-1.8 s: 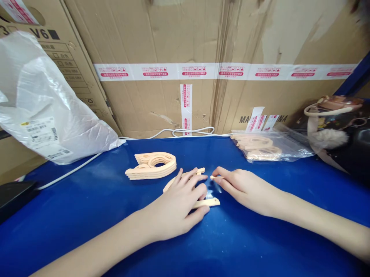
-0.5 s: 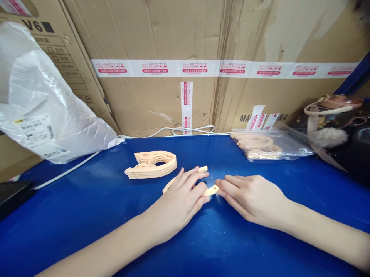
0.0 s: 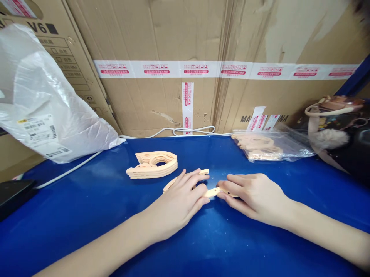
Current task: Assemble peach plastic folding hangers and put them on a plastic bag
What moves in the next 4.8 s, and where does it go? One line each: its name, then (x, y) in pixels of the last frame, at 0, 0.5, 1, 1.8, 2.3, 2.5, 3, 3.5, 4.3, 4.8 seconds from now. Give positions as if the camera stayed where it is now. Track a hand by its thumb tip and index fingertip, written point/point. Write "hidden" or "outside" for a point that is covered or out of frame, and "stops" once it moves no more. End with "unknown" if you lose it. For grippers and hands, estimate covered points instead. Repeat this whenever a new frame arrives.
peach folding hanger: (205, 189) (205, 189) (206, 192) (208, 199) (205, 214) (201, 203) (211, 205) (210, 193) (211, 190) (181, 156)
left hand: (208, 199)/(207, 199) (209, 199)/(207, 199) (209, 202)/(209, 204) (196, 195)/(210, 184) (202, 188)/(208, 190) (192, 188)/(207, 186) (191, 205)/(213, 184) (203, 211)/(208, 178) (213, 219)/(209, 168) (181, 173)/(181, 145)
right hand: (222, 193)/(220, 192) (219, 192)/(225, 201) (222, 197)/(221, 196) (235, 201)/(224, 210) (232, 218)/(213, 216) (231, 202)/(217, 209) (220, 195)/(220, 194) (221, 184)/(225, 187) (223, 188)/(228, 193) (224, 183)/(212, 175)

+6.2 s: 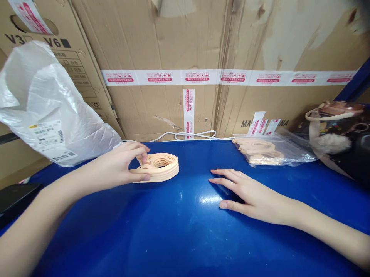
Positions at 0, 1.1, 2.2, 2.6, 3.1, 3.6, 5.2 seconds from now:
clear plastic bag: (277, 148) (277, 148) (277, 148) (277, 148) (277, 148) (277, 148) (246, 229)
left hand: (152, 177)/(145, 165) (136, 156)/(135, 153) (146, 159)/(144, 160) (142, 162)/(146, 153) (135, 157)/(138, 156) (208, 200)/(210, 173) (200, 207)/(209, 186)
right hand: (221, 207)/(209, 182) (221, 207)/(209, 181) (223, 208)/(209, 182) (222, 208)/(209, 182) (222, 208)/(209, 183) (223, 207)/(210, 178) (262, 197)/(271, 203)

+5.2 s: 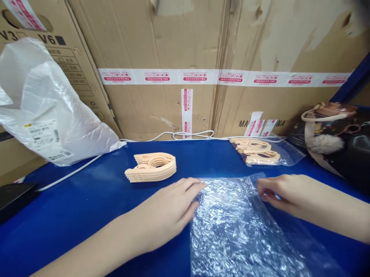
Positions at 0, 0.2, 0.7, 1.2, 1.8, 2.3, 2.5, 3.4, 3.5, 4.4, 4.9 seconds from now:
peach folding hanger: (152, 162) (152, 162) (152, 162) (152, 162) (152, 162) (154, 162) (154, 162) (211, 187) (211, 187) (251, 177) (259, 199)
clear plastic bag: (240, 227) (237, 225) (233, 221) (229, 221) (220, 218) (218, 218) (215, 228) stops
left hand: (195, 206)/(205, 185) (211, 249)/(202, 188) (196, 259)/(199, 184) (195, 261)/(197, 181) (191, 262)/(192, 180) (154, 173)/(159, 140) (151, 175)/(158, 146) (207, 217)/(205, 165) (206, 217)/(205, 166) (198, 240)/(198, 171) (179, 264)/(184, 196)
right hand: (257, 196)/(265, 202) (253, 203)/(270, 221) (241, 246)/(210, 191) (229, 241)/(201, 194) (261, 238)/(232, 189) (253, 219)/(234, 200) (260, 196)/(255, 201) (228, 183)/(230, 194) (227, 184)/(229, 195) (261, 201)/(251, 155) (272, 212)/(254, 175)

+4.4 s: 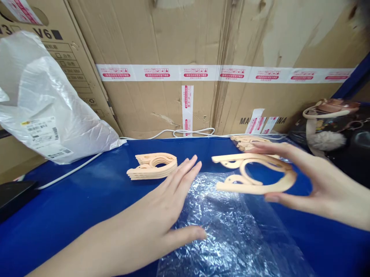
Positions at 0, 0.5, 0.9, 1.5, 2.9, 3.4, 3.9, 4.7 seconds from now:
peach folding hanger: (256, 173) (262, 196) (233, 193) (208, 192) (202, 184) stops
peach folding hanger: (153, 162) (153, 162) (153, 162) (153, 162) (164, 161) (225, 196) (281, 198) (258, 208)
clear plastic bag: (228, 229) (228, 229) (236, 225) (233, 222) (229, 216) stops
left hand: (202, 237)/(201, 167) (183, 261)/(186, 193) (194, 263)/(191, 194) (194, 269)/(202, 211) (162, 177)/(164, 146) (215, 230)/(213, 164) (183, 253)/(187, 187) (183, 256)/(188, 189)
right hand: (265, 197)/(254, 151) (274, 208)/(256, 172) (243, 212)/(233, 174) (231, 197)/(224, 168) (257, 186)/(241, 172) (239, 213)/(229, 171) (290, 205)/(279, 174) unknown

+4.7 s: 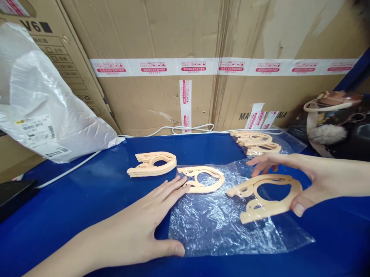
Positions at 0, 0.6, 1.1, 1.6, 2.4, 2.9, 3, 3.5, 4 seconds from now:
peach folding hanger: (258, 203) (242, 210) (217, 216) (207, 217) stops

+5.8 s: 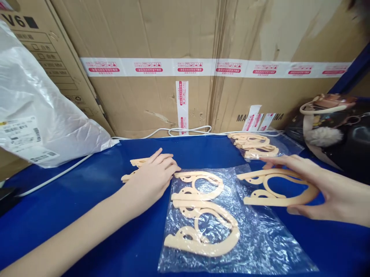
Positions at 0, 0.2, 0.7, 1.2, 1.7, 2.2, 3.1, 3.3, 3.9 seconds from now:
peach folding hanger: (277, 188) (258, 187) (222, 190) (210, 189) (204, 190) (204, 189) (200, 183) (197, 180) (196, 180)
peach folding hanger: (136, 167) (136, 167) (136, 167) (136, 167) (136, 167) (136, 167) (152, 168) (151, 168) (172, 160)
clear plastic bag: (228, 220) (229, 221) (236, 222) (236, 223) (235, 223) (232, 220) (228, 214) (224, 209) (223, 208)
left hand: (171, 173)/(180, 172) (173, 171)/(181, 173) (175, 175)/(182, 179) (174, 175)/(182, 180) (175, 174)/(182, 180) (178, 178)/(186, 177) (155, 171)/(160, 152) (145, 179)/(152, 156) (171, 178)/(173, 148)
right hand: (279, 191)/(264, 161) (265, 199)/(249, 162) (249, 201)/(242, 165) (233, 196)/(227, 166) (226, 198)/(219, 168) (225, 196)/(221, 171) (220, 191)/(214, 165) (216, 188)/(212, 163) (236, 168)/(229, 154)

